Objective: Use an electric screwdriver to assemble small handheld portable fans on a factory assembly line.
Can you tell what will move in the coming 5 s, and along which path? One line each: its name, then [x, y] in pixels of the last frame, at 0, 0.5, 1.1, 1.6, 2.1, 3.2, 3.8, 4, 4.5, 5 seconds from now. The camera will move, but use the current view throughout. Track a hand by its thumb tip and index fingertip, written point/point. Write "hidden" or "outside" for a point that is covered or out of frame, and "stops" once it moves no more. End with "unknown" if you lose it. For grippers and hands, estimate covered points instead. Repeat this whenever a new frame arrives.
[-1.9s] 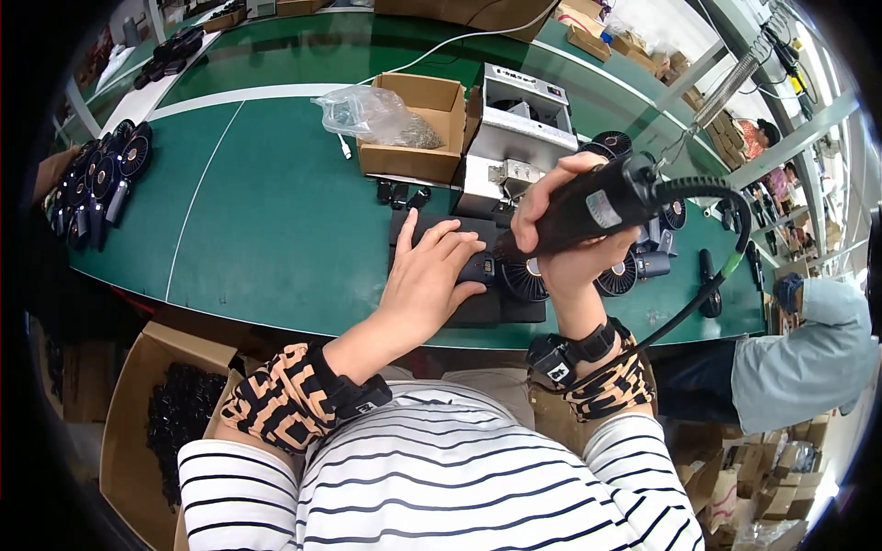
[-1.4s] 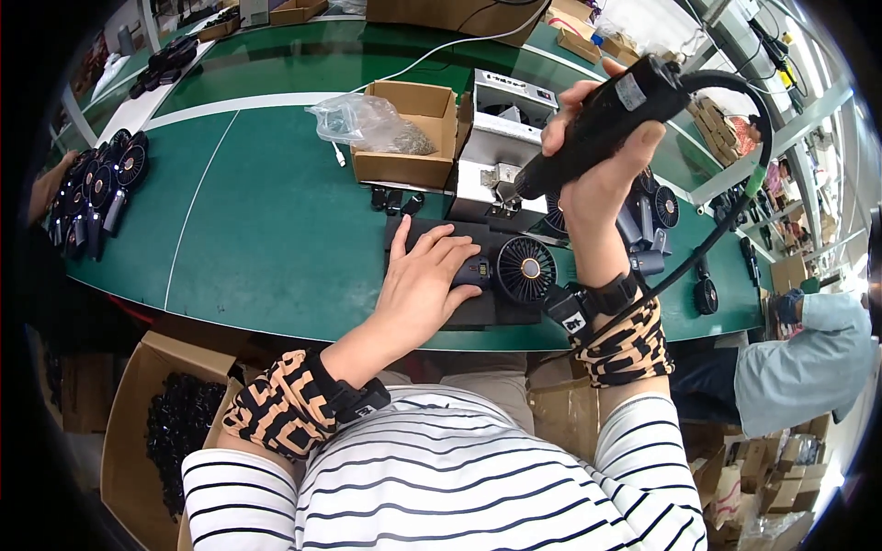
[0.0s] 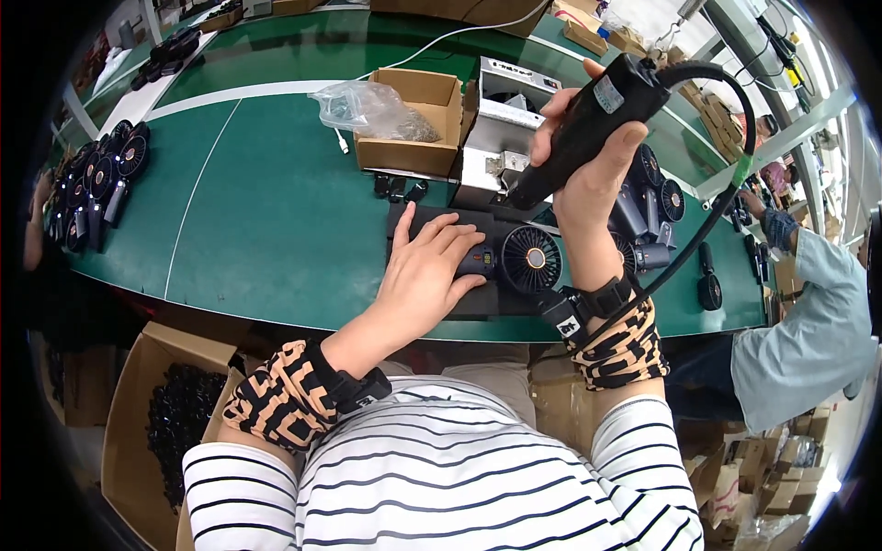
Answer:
black electric screwdriver: [588, 132] [590, 118] [612, 209] [601, 229] [611, 206] [626, 227] [707, 212] [725, 232] [719, 253] [666, 202]
dark blue handheld fan: [502, 259] [503, 261] [498, 263] [493, 259] [497, 263] [163, 168] [130, 190] stops
dark blue handheld fan: hidden hidden hidden hidden hidden [609, 179] [609, 179] [609, 179] [606, 164] [484, 278]
left hand: [476, 279]/[477, 237] [477, 281]/[476, 240] [475, 278]/[478, 238] [475, 280]/[482, 236] [473, 279]/[482, 238] [162, 192]/[150, 187] [469, 266]/[483, 246] [589, 280]/[602, 265] [613, 215]/[633, 204] [440, 251]/[431, 241]
right hand: [658, 137]/[585, 61] [653, 128]/[590, 53] [684, 252]/[594, 121] [667, 274]/[581, 157] [693, 251]/[593, 133] [692, 236]/[640, 165] [755, 224]/[713, 160] [769, 244]/[733, 180] [753, 262]/[719, 202] [696, 191]/[658, 160]

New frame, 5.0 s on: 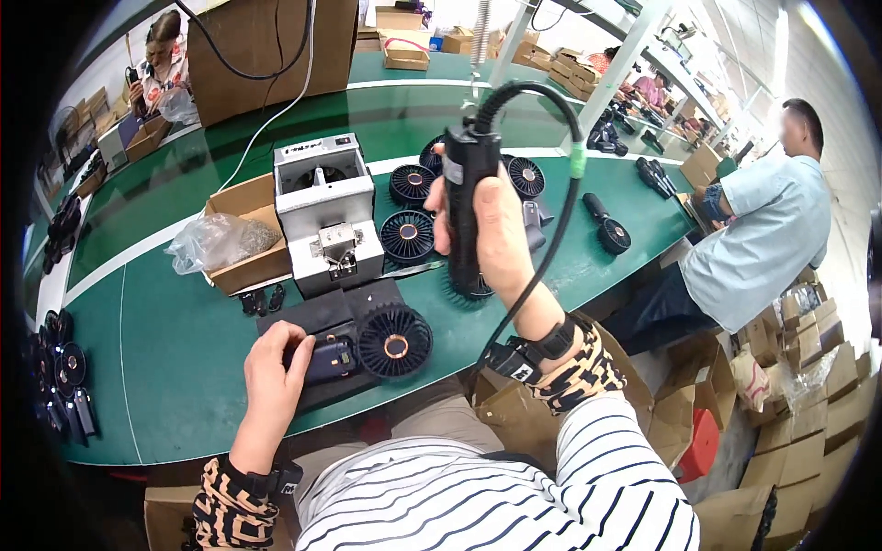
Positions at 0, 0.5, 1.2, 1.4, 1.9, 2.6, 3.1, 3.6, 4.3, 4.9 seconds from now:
black electric screwdriver: [469, 204] [417, 173] [345, 165] [347, 183] [353, 230] [357, 193] [347, 189] [339, 181] [367, 266] [378, 271]
dark blue handheld fan: [365, 349] [371, 326] [375, 331] [375, 328] [374, 330] [373, 329] [374, 328] [375, 330] [369, 331] [365, 333]
left hand: [311, 346]/[299, 341] [344, 367]/[332, 325] [359, 361]/[340, 320] [358, 358]/[338, 317] [357, 357]/[340, 321] stops
right hand: [488, 177]/[449, 164] [455, 140]/[393, 107] [370, 139]/[330, 101] [375, 155]/[324, 122] [386, 233]/[326, 161] [387, 180]/[331, 126] [367, 173]/[323, 122] [360, 178]/[332, 104] [414, 296]/[341, 181] [449, 292]/[361, 182]

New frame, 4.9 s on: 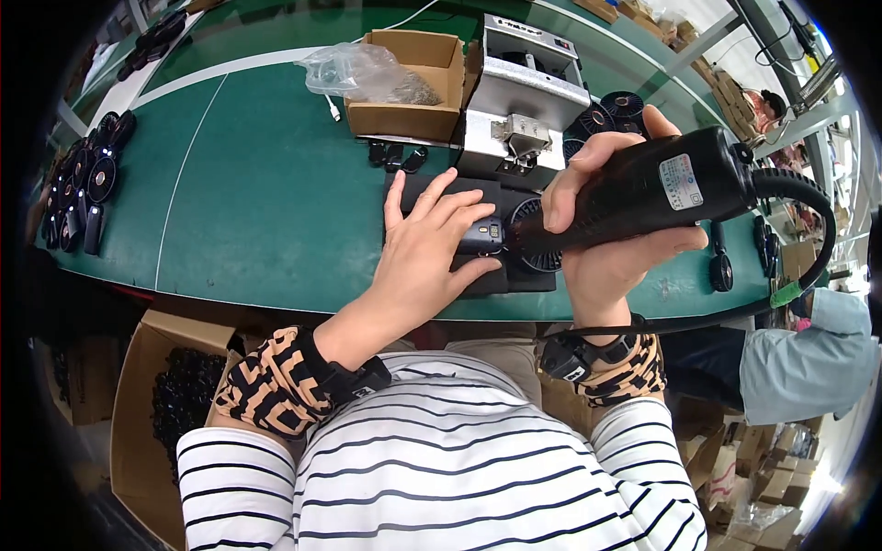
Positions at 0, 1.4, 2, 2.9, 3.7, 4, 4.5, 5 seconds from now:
black electric screwdriver: [641, 190] [637, 196] [639, 219] [624, 9] stops
dark blue handheld fan: [502, 236] [501, 238] [502, 230] [425, 182] [137, 173] [118, 191] [99, 197] [99, 197]
left hand: [488, 261]/[489, 215] [479, 257]/[483, 211] [481, 263]/[490, 213] [409, 219]/[402, 194] [148, 194]/[138, 186] [127, 214]/[105, 201] [177, 211]/[167, 190] [182, 224]/[183, 215]
right hand: [720, 254]/[629, 96] [717, 263]/[625, 98] [710, 291]/[631, 127] [624, 210]/[624, 181] [570, 230]/[562, 223] [552, 231]/[546, 222] [551, 233]/[547, 221] [680, 258]/[679, 248]

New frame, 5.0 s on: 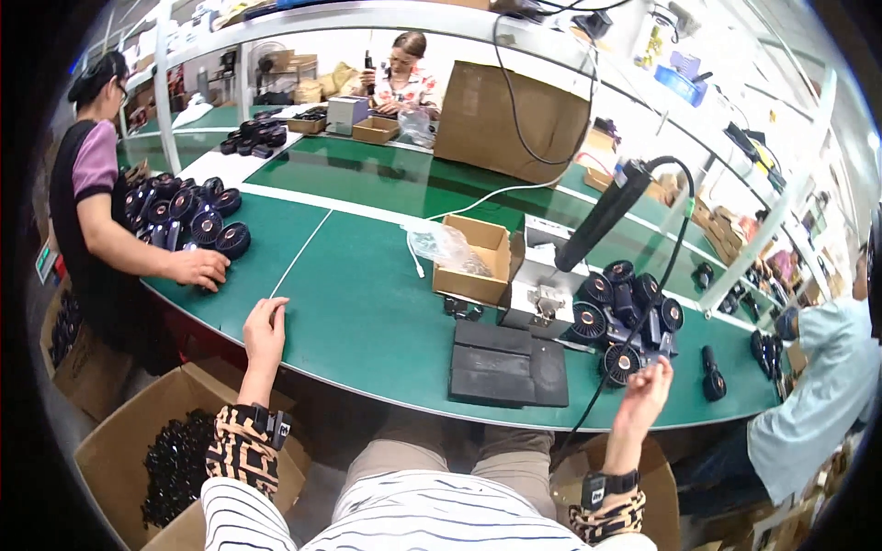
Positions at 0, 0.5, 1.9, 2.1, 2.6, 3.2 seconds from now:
left hand: [280, 308]/[282, 301] [280, 305]/[282, 299] [271, 308]/[272, 303] [270, 309]/[272, 304] [271, 316]/[273, 311] [262, 325]/[266, 322]

